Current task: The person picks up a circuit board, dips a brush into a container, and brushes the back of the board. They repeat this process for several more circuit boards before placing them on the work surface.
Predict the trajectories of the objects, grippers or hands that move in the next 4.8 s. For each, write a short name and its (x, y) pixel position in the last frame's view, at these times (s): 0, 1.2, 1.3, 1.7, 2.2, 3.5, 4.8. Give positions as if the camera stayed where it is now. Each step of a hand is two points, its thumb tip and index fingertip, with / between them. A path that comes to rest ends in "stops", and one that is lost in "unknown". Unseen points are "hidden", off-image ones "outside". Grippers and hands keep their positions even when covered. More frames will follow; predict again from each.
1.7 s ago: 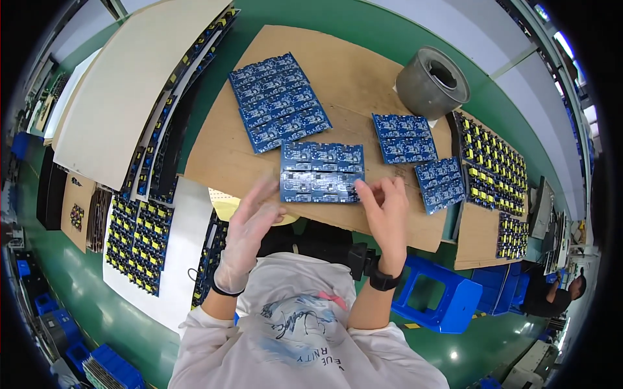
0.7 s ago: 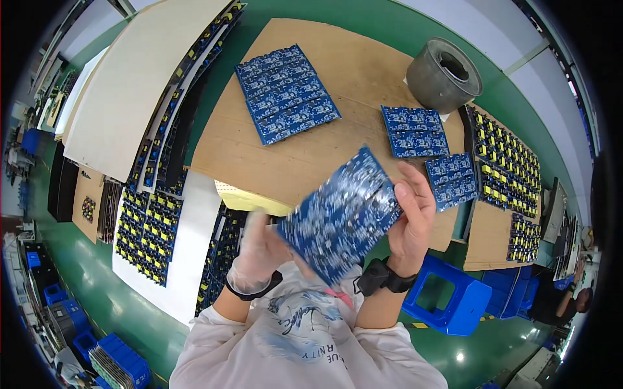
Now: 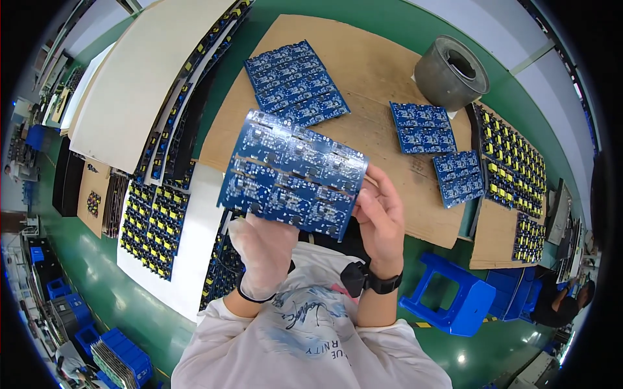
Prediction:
blue circuit board with yellow transformers: (294, 175) (303, 193) (302, 194) (305, 190) (297, 200) (296, 193) (304, 206)
left hand: (231, 219)/(261, 173) (223, 228)/(260, 184) (229, 232)/(264, 185) (225, 217)/(242, 171) (272, 206)/(244, 183) (253, 213)/(236, 158) (242, 224)/(249, 202)
right hand: (368, 191)/(355, 165) (368, 190)/(363, 163) (361, 193)/(360, 166) (348, 213)/(365, 176) (341, 211)/(362, 172) (359, 218)/(346, 163) (389, 203)/(357, 152)

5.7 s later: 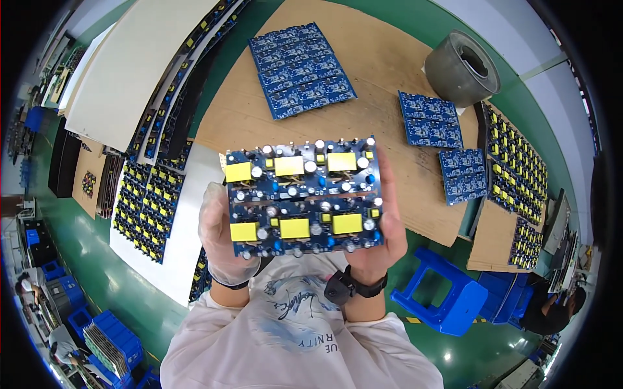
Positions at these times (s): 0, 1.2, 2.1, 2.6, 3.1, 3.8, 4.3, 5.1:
blue circuit board with yellow transformers: (304, 197) (299, 161) (314, 175) (309, 174) (306, 175) (309, 178) (310, 182) (196, 172)
left hand: (263, 222)/(233, 189) (230, 193)/(270, 147) (248, 175)/(276, 167) (247, 178)/(271, 171) (245, 182)/(272, 169) (248, 184)/(275, 169) (239, 175)/(239, 158) (207, 170)/(192, 174)
right hand: (387, 218)/(368, 146) (395, 191)/(367, 154) (381, 177)/(362, 162) (378, 177)/(358, 161) (377, 173)/(357, 159) (374, 175)/(358, 174) (376, 179)/(361, 167) (319, 189)/(297, 184)

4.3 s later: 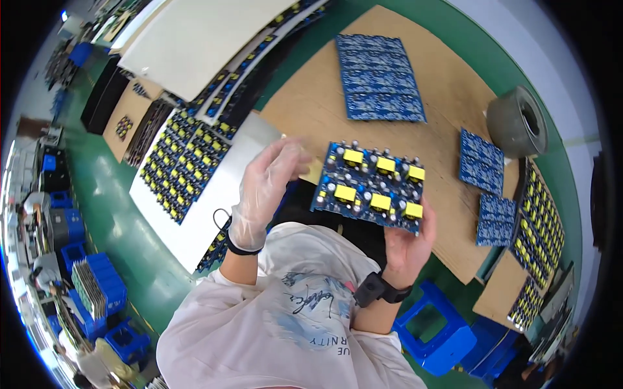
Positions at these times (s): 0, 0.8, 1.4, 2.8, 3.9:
blue circuit board with yellow transformers: (370, 188) (245, 145) (265, 138) (275, 131) (275, 131)
blue circuit board panel: (384, 97) (384, 97) (384, 97) (381, 179) (381, 198)
left hand: (305, 161)/(304, 144) (257, 147)/(239, 146) (278, 155)/(254, 135) (340, 193)/(344, 157) (289, 167)/(327, 149)
right hand: (425, 203)/(415, 187) (378, 197)/(357, 186) (384, 192)/(370, 182) (438, 220)/(434, 191) (444, 230)/(437, 195)

